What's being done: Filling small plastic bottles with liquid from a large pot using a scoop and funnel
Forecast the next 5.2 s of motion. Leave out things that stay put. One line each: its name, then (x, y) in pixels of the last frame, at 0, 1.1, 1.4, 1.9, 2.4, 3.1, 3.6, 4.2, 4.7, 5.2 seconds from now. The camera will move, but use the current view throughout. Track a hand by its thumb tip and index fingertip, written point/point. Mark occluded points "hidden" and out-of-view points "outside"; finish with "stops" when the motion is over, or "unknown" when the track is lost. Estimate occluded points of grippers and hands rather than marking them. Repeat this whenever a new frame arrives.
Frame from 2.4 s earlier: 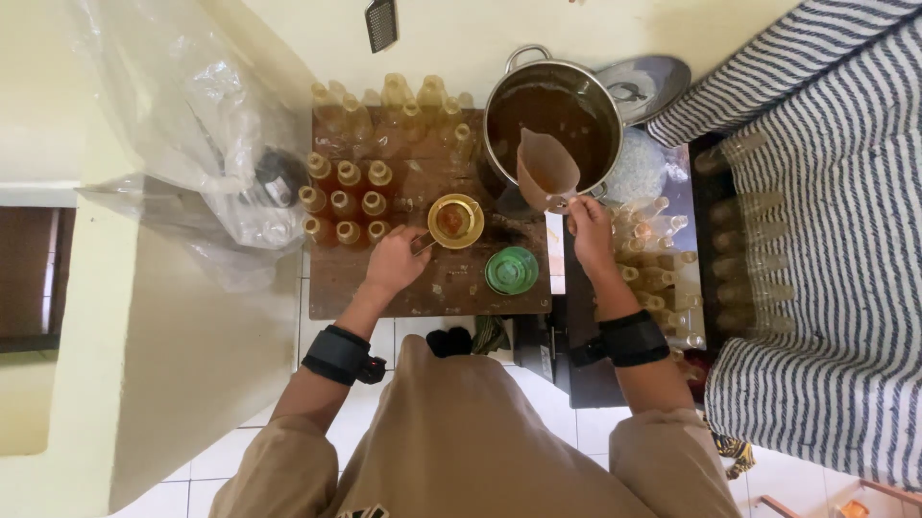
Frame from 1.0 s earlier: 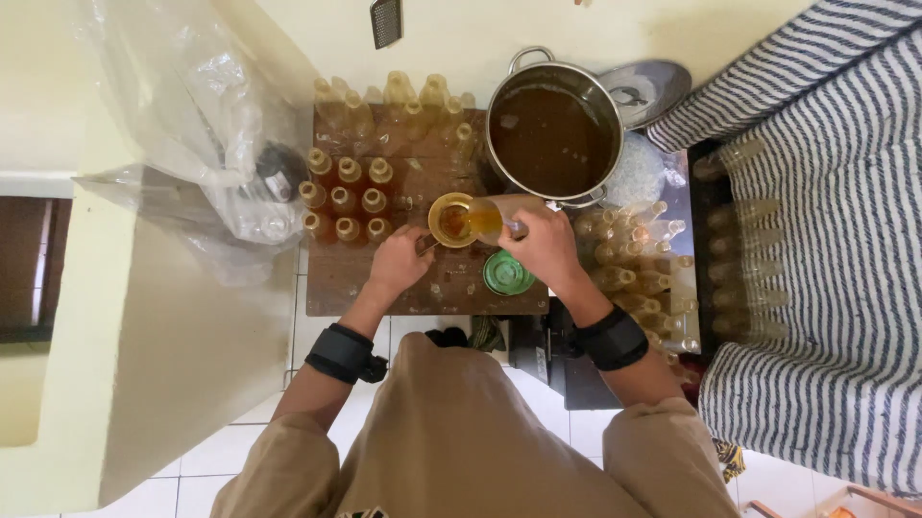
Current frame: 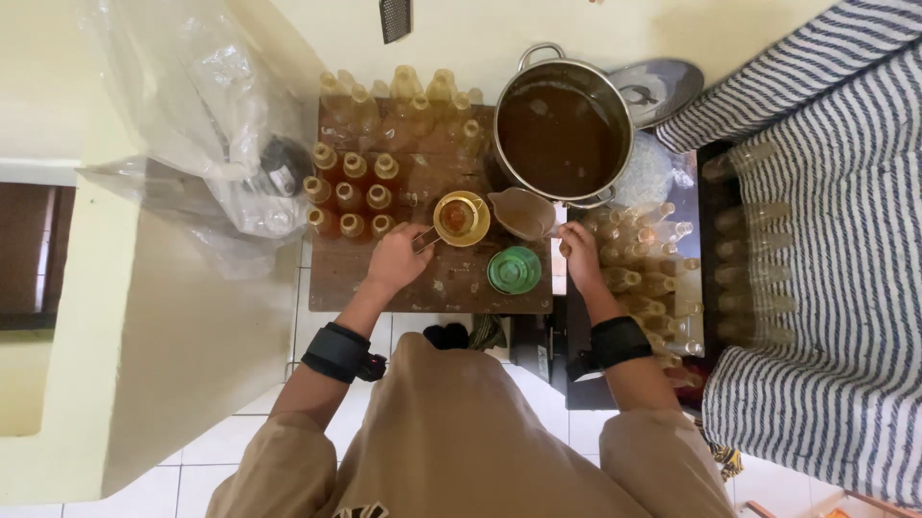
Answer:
clear plastic measuring scoop: (523, 214) (507, 225) (511, 225) (509, 215) stops
small metal strainer: (458, 217) (459, 220) (460, 218) (485, 196) (488, 192) (493, 215) stops
yellow plastic funnel: (461, 219) (461, 219) (461, 219) (461, 219) (461, 219) (461, 219) (461, 219) (457, 214) (533, 226) (523, 225)
left hand: (428, 249)/(425, 231) (430, 252)/(427, 232) (434, 251)/(431, 231) (460, 235)/(452, 218) (468, 244)/(464, 224) (429, 252)/(421, 223) (432, 252)/(422, 219) (432, 250)/(418, 215) (429, 254)/(419, 221) (440, 253)/(432, 221)
right hand: (565, 228)/(561, 232) (532, 236)/(532, 233) (539, 239)/(542, 231) (476, 232)/(475, 236) (507, 220)/(496, 215) (516, 224)/(514, 224) (522, 228)/(516, 216) (455, 250)/(471, 189) (521, 254)/(552, 211) (508, 256)/(539, 210)

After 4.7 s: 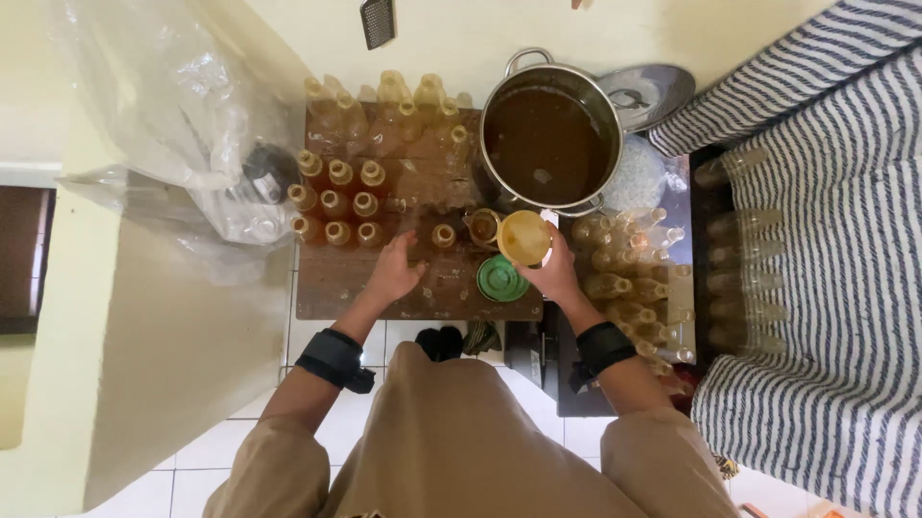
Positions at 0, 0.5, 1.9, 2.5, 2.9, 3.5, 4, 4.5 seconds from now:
yellow plastic funnel: (524, 237) (515, 236) (495, 206) stops
small plastic bottle: (444, 236) (442, 237) (361, 152) (314, 128) (316, 136) stops
small plastic bottle: (350, 115) (350, 115) (350, 115) (350, 115) (350, 115) (359, 113) (384, 141) (426, 232)
left hand: (422, 264)/(411, 231) (432, 262)/(425, 229) (337, 218)/(311, 187) (330, 214)/(303, 191) (335, 218)/(308, 197) (332, 220)/(303, 196) (353, 209)/(319, 175) (423, 246)/(412, 206)
right hand: (514, 264)/(545, 220) (502, 265)/(532, 218) (361, 142)/(372, 128) (305, 125)/(310, 106) (306, 134)/(311, 115) (339, 116)/(332, 86) (354, 138)/(356, 112) (424, 239)/(429, 208)

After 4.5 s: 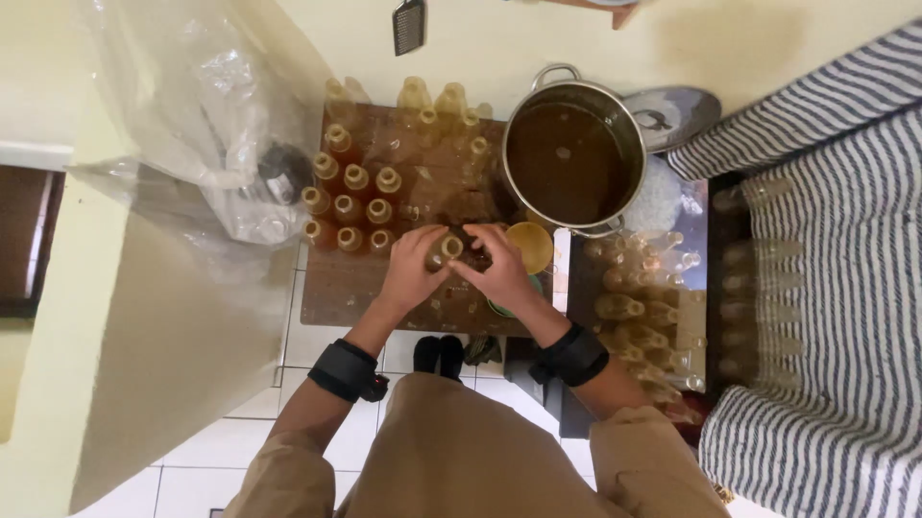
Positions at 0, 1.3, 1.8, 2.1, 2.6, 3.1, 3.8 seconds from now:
small metal strainer: hidden hidden (507, 244) (505, 247) (504, 246) (515, 239) (453, 208)
yellow plastic funnel: (529, 248) (503, 256) (480, 254) (471, 253) (465, 250) stops
small plastic bottle: (448, 250) (457, 267) hidden hidden hidden hidden hidden
left hand: (449, 267)/(444, 228) (471, 277)/(469, 245) (462, 266)/(463, 245) (457, 267)/(461, 255) (459, 271)/(458, 253) (431, 297)/(425, 268) (479, 257)/(482, 245)
right hand: (454, 262)/(462, 232) (492, 288)/(525, 234) (542, 276)/(557, 251) (554, 280)/(556, 271) (555, 280)/(550, 277) (567, 285)/(561, 282) (508, 277)/(499, 270)

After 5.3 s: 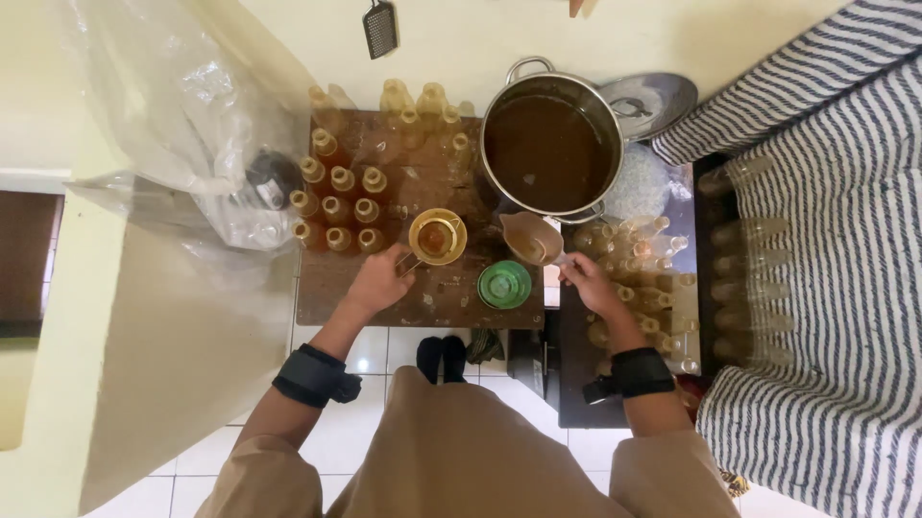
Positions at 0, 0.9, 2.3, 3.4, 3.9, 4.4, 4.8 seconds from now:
clear plastic measuring scoop: (532, 237) (574, 162) (566, 152) (555, 161) (544, 149) (576, 157) (549, 164)
right hand: (563, 265)/(557, 263) (577, 184)/(583, 175) (557, 188)/(563, 181) (550, 181)/(553, 180) (539, 192)/(539, 183) (567, 184)/(575, 176) (552, 183)/(557, 186)

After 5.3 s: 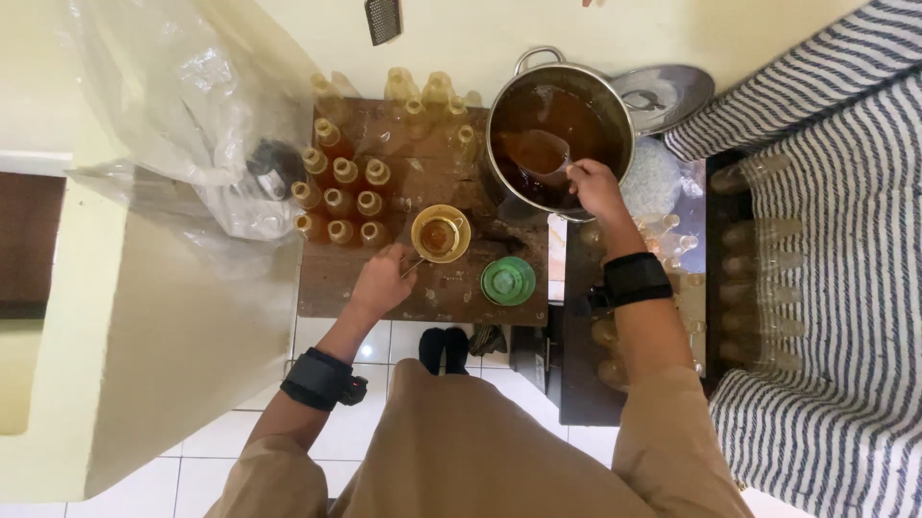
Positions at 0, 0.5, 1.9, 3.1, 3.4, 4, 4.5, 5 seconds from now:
clear plastic measuring scoop: (539, 152) (550, 159) (567, 166) (565, 202) (539, 224) (499, 245) stops
right hand: (568, 168)/(566, 177) (582, 170)/(583, 177) (590, 197)/(582, 206) (598, 235)/(590, 244) (583, 247)/(578, 257) (539, 255)/(535, 260) (532, 251)/(534, 254) (530, 250)/(532, 248)

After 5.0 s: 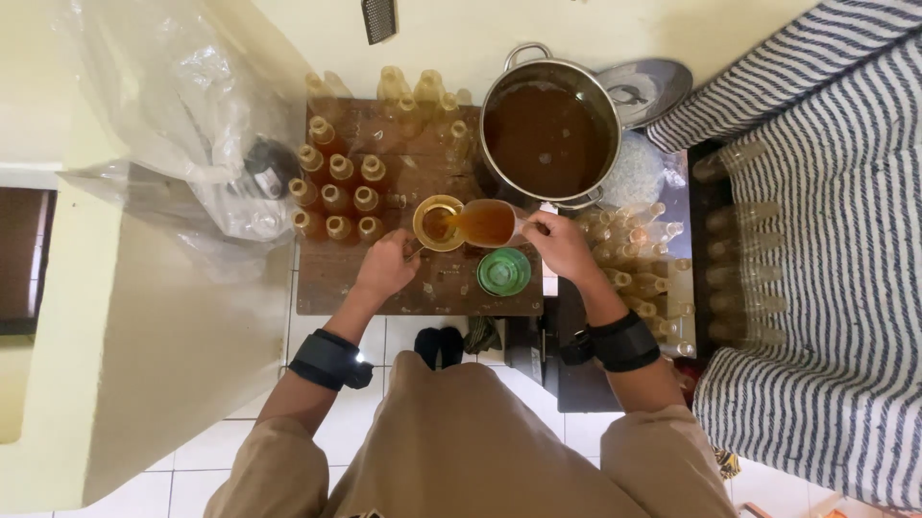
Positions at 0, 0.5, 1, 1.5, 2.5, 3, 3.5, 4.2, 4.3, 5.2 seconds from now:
right hand: (525, 229)/(526, 228) (521, 226)/(525, 225) (519, 227)/(522, 223) (516, 227)/(521, 223) (501, 229)/(510, 227) (510, 222)/(519, 220) (537, 215)/(536, 220) (538, 215)/(538, 221) (534, 215)/(535, 221) (481, 236)/(491, 238)

